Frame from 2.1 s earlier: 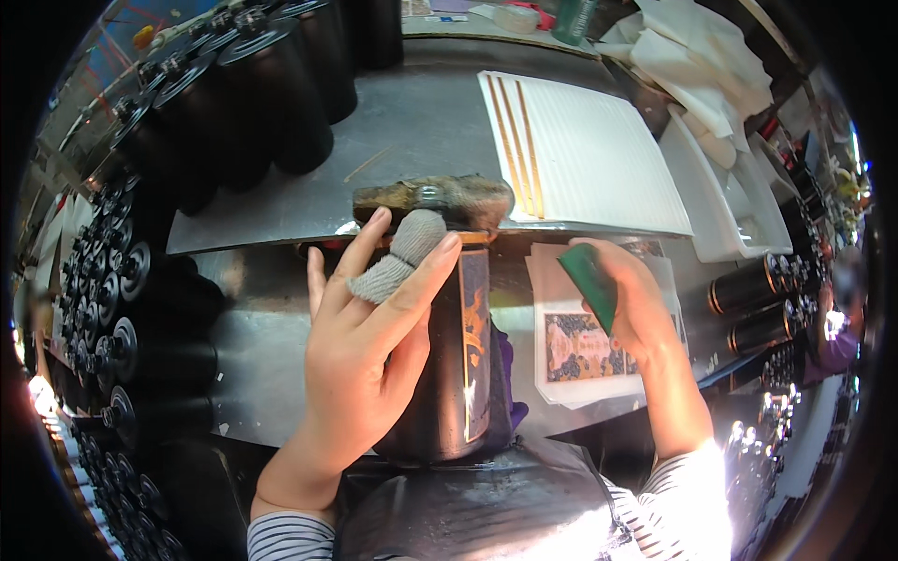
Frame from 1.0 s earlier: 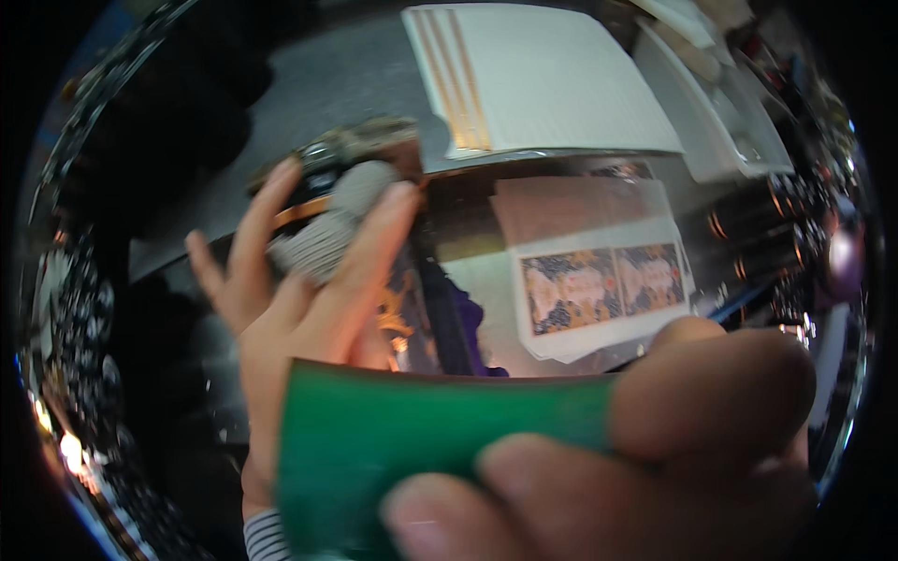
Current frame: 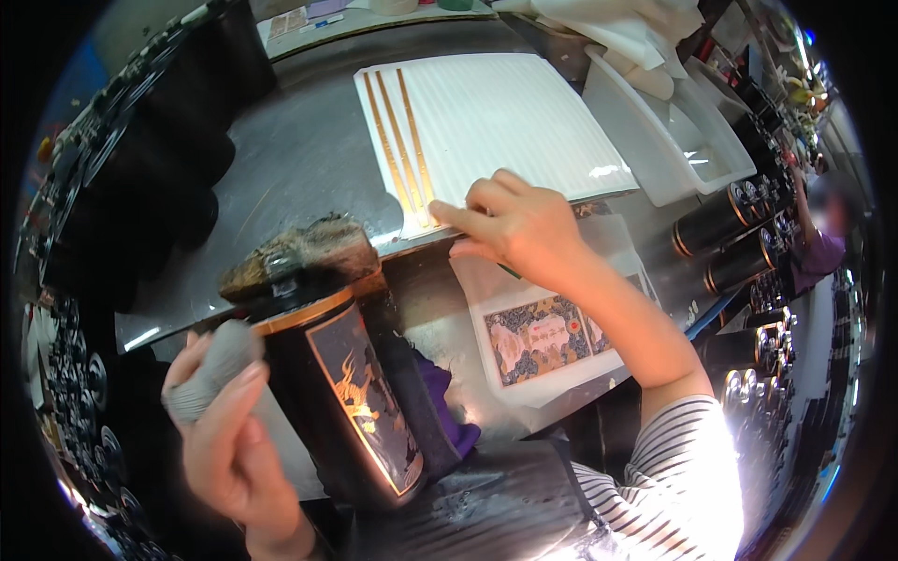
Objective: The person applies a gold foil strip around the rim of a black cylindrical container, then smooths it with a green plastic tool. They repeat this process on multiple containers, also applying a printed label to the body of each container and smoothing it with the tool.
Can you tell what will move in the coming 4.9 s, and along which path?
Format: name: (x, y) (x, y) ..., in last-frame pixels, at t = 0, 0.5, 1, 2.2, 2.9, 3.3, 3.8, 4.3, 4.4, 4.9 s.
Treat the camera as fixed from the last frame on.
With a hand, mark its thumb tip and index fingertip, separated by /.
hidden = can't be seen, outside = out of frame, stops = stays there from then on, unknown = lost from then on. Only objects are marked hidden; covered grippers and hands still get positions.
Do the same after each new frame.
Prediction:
black cylindrical container with gold label: (341, 400) (341, 400) (341, 400) (341, 400) (350, 391) (356, 376) (356, 376) (343, 382) stops
gold foil strip: (414, 140) (464, 323) (464, 521) (413, 468) (422, 464) (439, 454) (433, 451) (419, 450) (431, 440) (388, 472)
green plastic scraper: (508, 269) (538, 385) (564, 532) (484, 508) (484, 505) (487, 504) stops
left hand: (260, 412)/(262, 366) (464, 462)/(482, 430) (434, 542)/(433, 533) (362, 492)/(351, 499) (353, 486)/(317, 427) (386, 501)/(393, 485) (393, 506)/(397, 494) (385, 502)/(391, 485) (397, 494)/(412, 478) (375, 482)/(312, 450)
right hand: (463, 237)/(456, 215) (511, 425)/(526, 418) (483, 501)/(456, 504) (427, 477)/(444, 467) (429, 476)/(450, 462) (428, 469)/(452, 458) (427, 472)/(451, 456) (426, 454)/(445, 450) (428, 451)/(445, 447) (426, 473)/(438, 460)

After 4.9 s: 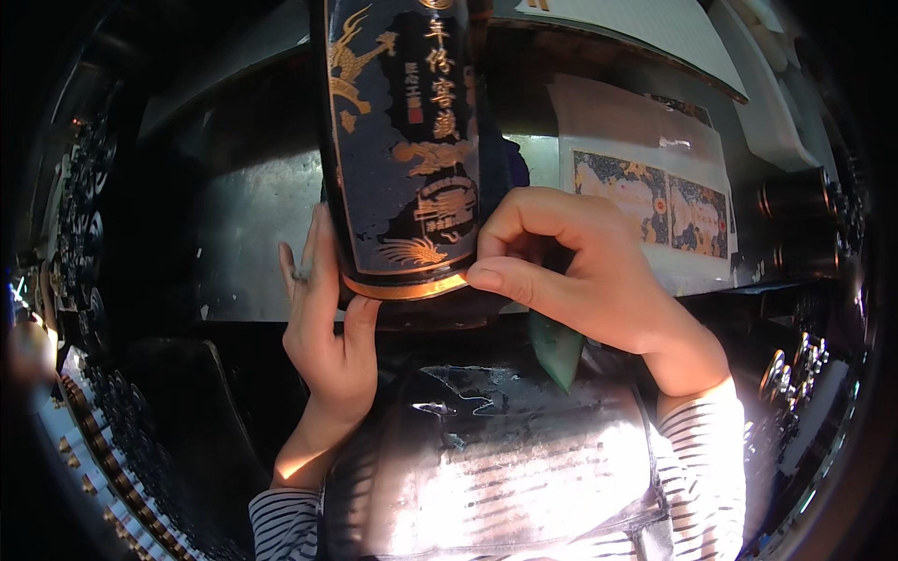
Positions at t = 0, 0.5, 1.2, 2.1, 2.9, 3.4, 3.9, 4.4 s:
gold foil strip: (414, 290) (445, 282) (442, 285) (411, 290) (445, 290) (409, 290) (423, 298) (429, 294)
green plastic scraper: (557, 348) (574, 336) (568, 349) (549, 344) (552, 340) (551, 348) (572, 379) (560, 339)
left hand: (394, 295)/(326, 223) (448, 288)/(395, 211) (383, 304)/(369, 241) (398, 309)/(337, 242) (420, 340)/(431, 306) (400, 311)/(330, 236) (385, 302)/(311, 178) (391, 352)/(391, 302)
right hand: (480, 273)/(499, 266) (498, 254)/(506, 256) (494, 265)/(504, 259) (468, 284)/(496, 266) (475, 279)/(500, 267) (471, 282)/(495, 271) (499, 311)/(516, 293) (490, 269)/(499, 262)

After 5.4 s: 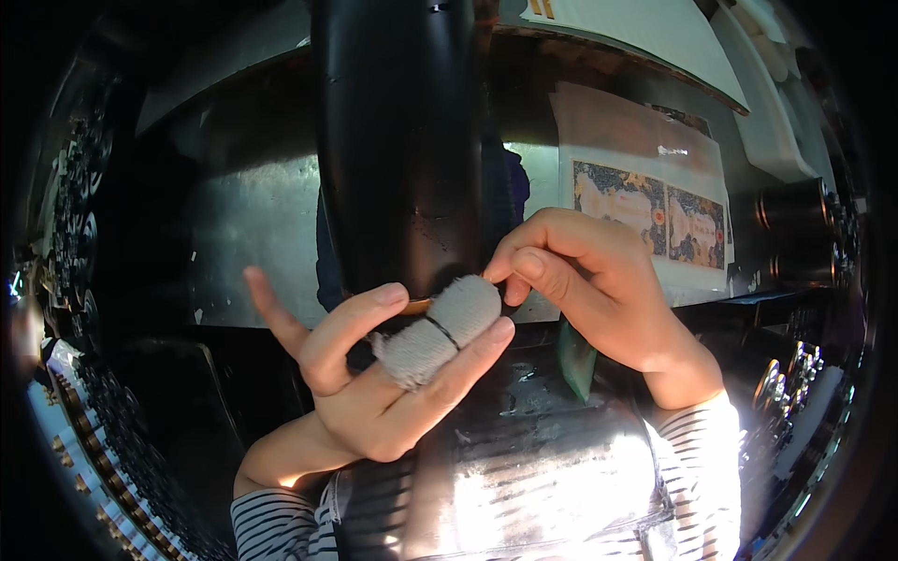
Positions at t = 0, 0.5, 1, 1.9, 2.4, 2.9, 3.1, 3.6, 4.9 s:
gold foil strip: (418, 306) (390, 308) (406, 307) (434, 308) (413, 303) (395, 299) (412, 298) stops
green plastic scraper: (577, 359) hidden hidden hidden (592, 337) (507, 311) (538, 293) (530, 310) (534, 296)
left hand: (443, 333)/(468, 306) (432, 372)/(452, 347) (440, 311)/(338, 135) (427, 297)/(314, 133) (376, 351)/(298, 266) (427, 280)/(327, 149) (415, 293)/(307, 165) (425, 286)/(300, 147) (421, 303)/(299, 159)
right hand: (510, 270)/(508, 272) (504, 328)/(481, 295) (508, 324)/(481, 293) (499, 323)/(481, 295) (558, 211)/(530, 193) (507, 298)/(523, 276) (538, 272)/(549, 258) (522, 298)/(536, 277) (539, 271)/(549, 260)

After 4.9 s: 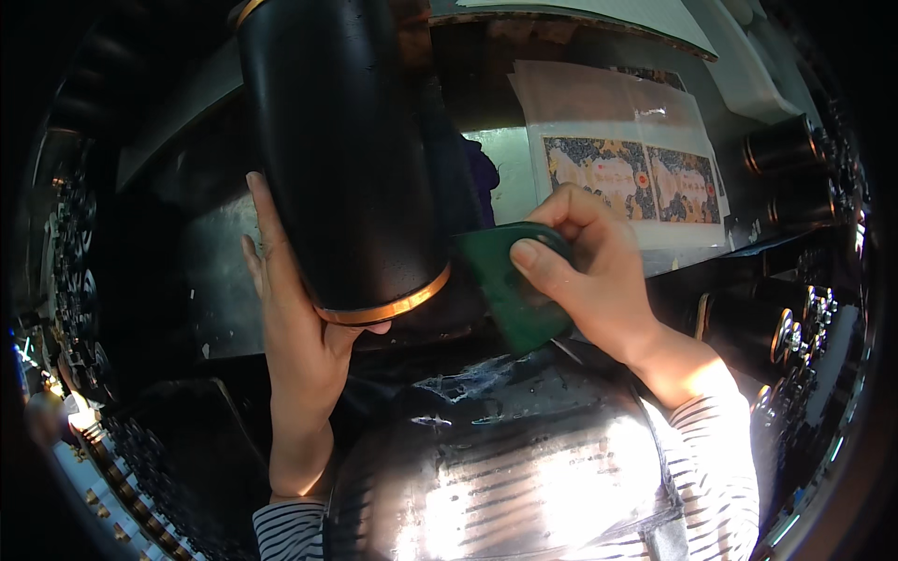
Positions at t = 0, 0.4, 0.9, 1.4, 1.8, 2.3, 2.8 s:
black cylindrical container with gold label: (345, 157) (332, 160) (332, 160) (233, 178) (821, 206) (803, 156) hidden
gold foil strip: (387, 310) (373, 312) (373, 312) (230, 309) (743, 205) hidden hidden
green plastic scraper: (514, 283) (481, 280) (567, 177) (319, 365) (771, 195) (838, 153) (724, 57)
left hand: (402, 308)/(258, 189) (362, 361)/(282, 290) (190, 250)/(195, 168) (160, 187)/(199, 129) (208, 206)/(238, 165) unknown
right hand: (514, 257)/(524, 243) (502, 315)/(510, 304) (474, 6)/(461, 79) (129, 320)/(194, 177) unknown

